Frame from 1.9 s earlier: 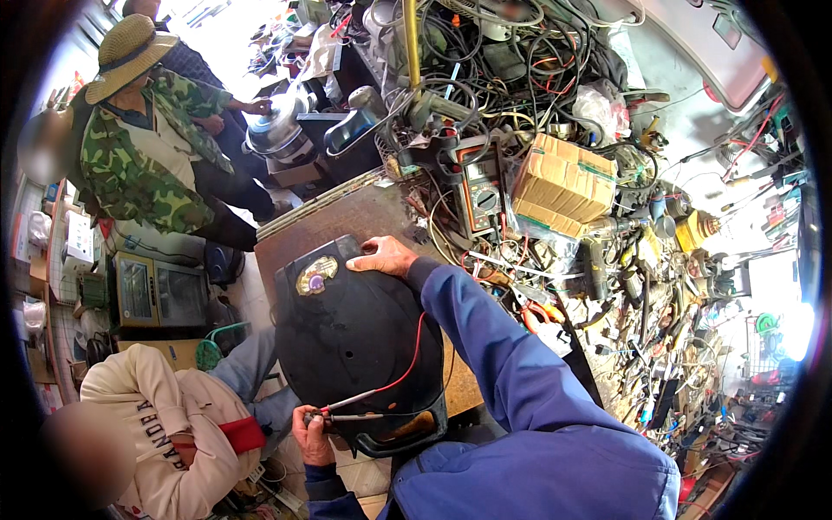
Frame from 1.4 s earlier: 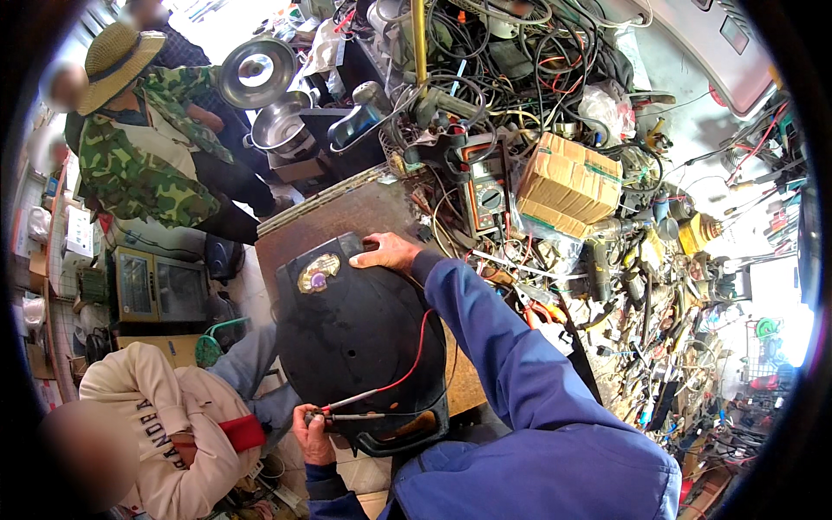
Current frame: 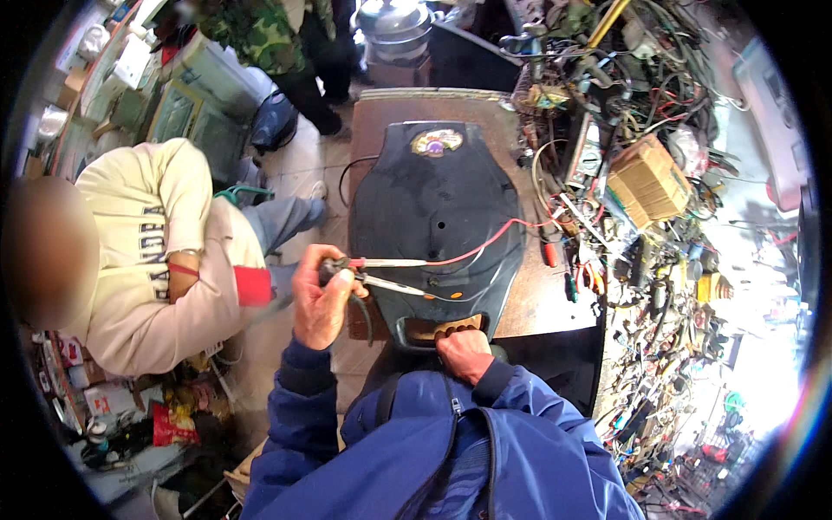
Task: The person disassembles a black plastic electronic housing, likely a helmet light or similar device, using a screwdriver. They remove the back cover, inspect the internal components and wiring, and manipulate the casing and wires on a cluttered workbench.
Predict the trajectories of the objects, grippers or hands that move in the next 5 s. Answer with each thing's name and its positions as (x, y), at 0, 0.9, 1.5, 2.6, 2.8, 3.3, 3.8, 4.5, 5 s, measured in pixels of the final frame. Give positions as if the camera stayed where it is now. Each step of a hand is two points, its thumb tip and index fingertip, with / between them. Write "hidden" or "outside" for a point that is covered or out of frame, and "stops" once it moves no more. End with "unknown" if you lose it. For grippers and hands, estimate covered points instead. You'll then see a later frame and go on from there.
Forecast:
black electric griddle: (437, 231) (441, 282) (424, 351) (424, 193) (419, 198) (424, 187) (442, 225) (460, 215) (460, 215)
black power plug with cord: (334, 272) (276, 157) (271, 85) outside outside outside (366, 110) (423, 196) (412, 164)
test probe with red lead: (387, 263) (355, 157) (375, 111) (443, 28) (466, 38) (366, 42) (419, 122) (372, 133) (372, 133)
test probe with black lead: (393, 286) (349, 189) (352, 120) (462, 12) (478, 24) (399, 10) (435, 105) (477, 198) (451, 183)
left hand: (341, 272)/(337, 260) (283, 147)/(293, 143) (284, 78)/(293, 74) outside outside (339, 3)/outside (390, 112)/(378, 108) (439, 200)/(431, 194) (417, 186)/(413, 151)
right hand: (443, 350)/(449, 353) (446, 418)/(449, 404) (490, 436)/(495, 374) (405, 85)/(409, 83) (356, 105)/(355, 98) (408, 66)/(409, 63) (440, 122)/(440, 117) (538, 276)/(535, 274) (487, 344)/(485, 342)

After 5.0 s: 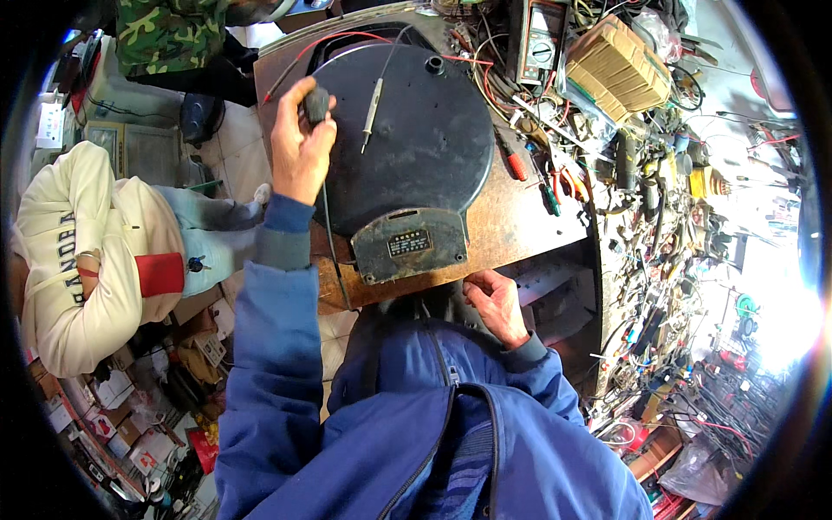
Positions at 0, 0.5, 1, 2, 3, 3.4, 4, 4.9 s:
black electric griddle: (403, 149) (403, 149) (388, 147) (383, 139) (385, 141) (384, 143) (385, 142) (394, 144)
black power plug with cord: (316, 104) (306, 148) (319, 262) stops
red-handled screwdriver: (514, 160) (514, 160) (514, 160) (521, 289) (495, 287) (494, 288) (498, 287) (487, 284)
left hand: (329, 127)/(315, 89) (324, 168)/(297, 128) (394, 284)/(377, 225) (427, 271)/(416, 212) (434, 273)/(422, 220) (433, 274)/(421, 220) (433, 275)/(423, 220) (443, 275)/(428, 223)
right hand: (465, 286)/(464, 283) (508, 254)/(506, 252) (521, 185)/(535, 176) (515, 297)/(531, 279) (474, 293)/(490, 296) (485, 295)/(489, 292) (485, 297)/(490, 295) (492, 300)/(501, 294)

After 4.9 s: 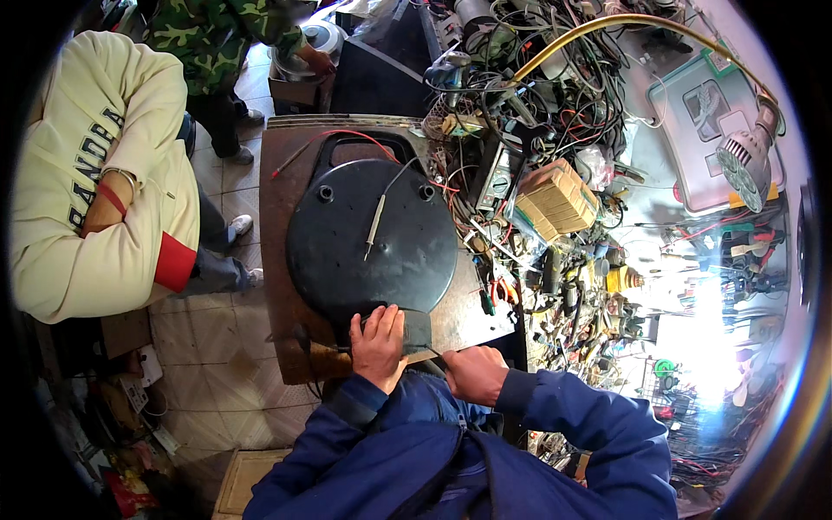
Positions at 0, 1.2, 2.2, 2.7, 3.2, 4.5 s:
left hand: (404, 357)/(401, 314) (404, 354)/(402, 311) (404, 354)/(402, 309) (403, 350)/(402, 307) (403, 350)/(400, 306) (369, 358)/(368, 310)
right hand: (451, 374)/(457, 370) (451, 359)/(456, 357) (450, 365)/(458, 361) (457, 358)/(463, 355) (451, 359)/(456, 350) (455, 360)/(457, 350)

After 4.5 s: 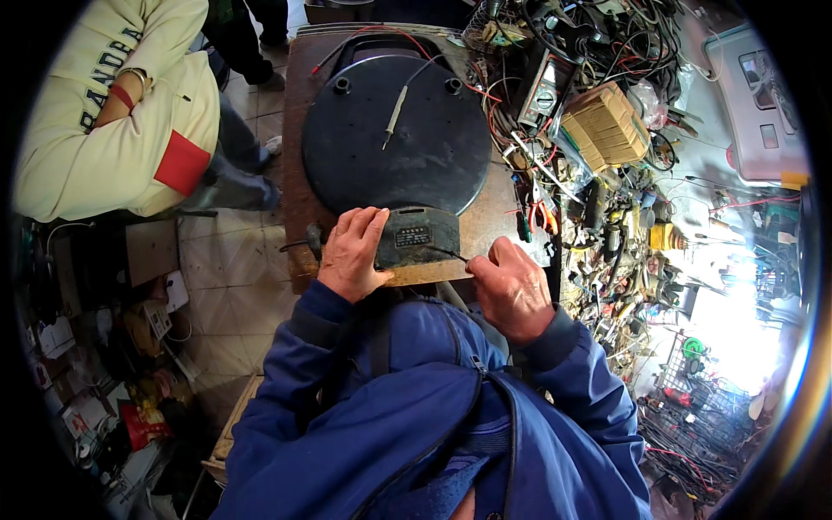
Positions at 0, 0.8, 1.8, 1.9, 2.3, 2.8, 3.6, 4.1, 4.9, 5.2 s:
red-handled screwdriver: (477, 265) (479, 266) (479, 261) (478, 262) (479, 261) (479, 262) (480, 262) (483, 260) (497, 263) (428, 276)
right hand: (477, 275)/(480, 263) (481, 274)/(486, 272) (477, 273)/(484, 267) (478, 274)/(483, 267) (478, 271)/(488, 267) (485, 277)/(487, 268) (481, 270)/(483, 253) (480, 267)/(488, 261) (497, 274)/(494, 259) (433, 287)/(430, 269)

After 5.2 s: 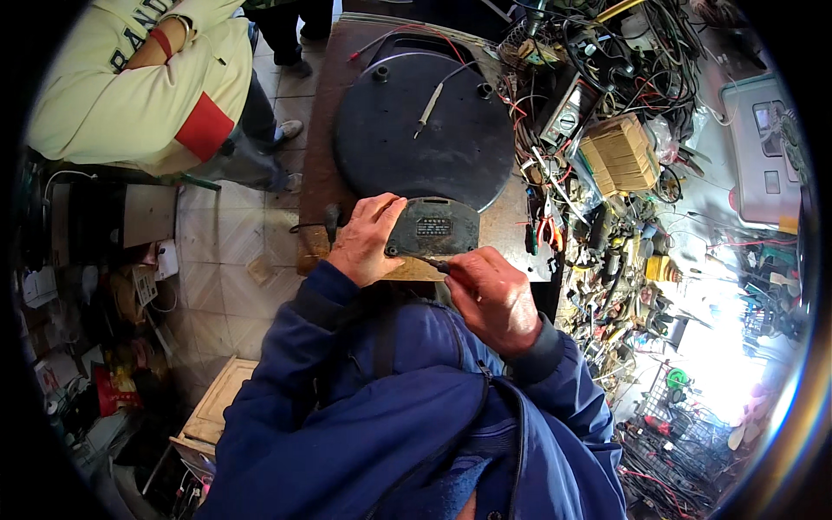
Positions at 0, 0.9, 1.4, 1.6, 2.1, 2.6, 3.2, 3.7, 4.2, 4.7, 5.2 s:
black electric griddle: (424, 138) (423, 138) (422, 138) (422, 138) (419, 135) (422, 132) (439, 126) stops
red-handled screwdriver: (451, 269) (416, 265) (408, 268) (405, 268) (423, 277) (471, 270) (486, 260) (483, 258) (477, 248) (486, 264) (476, 245)
left hand: (398, 257)/(405, 200) (398, 253)/(405, 201) (393, 253)/(402, 206) (395, 255)/(401, 206) (416, 259)/(415, 209) (452, 256)/(453, 200) (467, 243)/(464, 191) stops
right hand: (454, 281)/(454, 262) (419, 288)/(413, 278) (407, 283)/(411, 282) (397, 284)/(410, 282) (411, 286)/(429, 287) (468, 281)/(484, 281) (483, 269)/(487, 266) (490, 273)/(489, 258) (476, 271)/(478, 260) (483, 279)/(480, 265) (477, 259)/(478, 253)

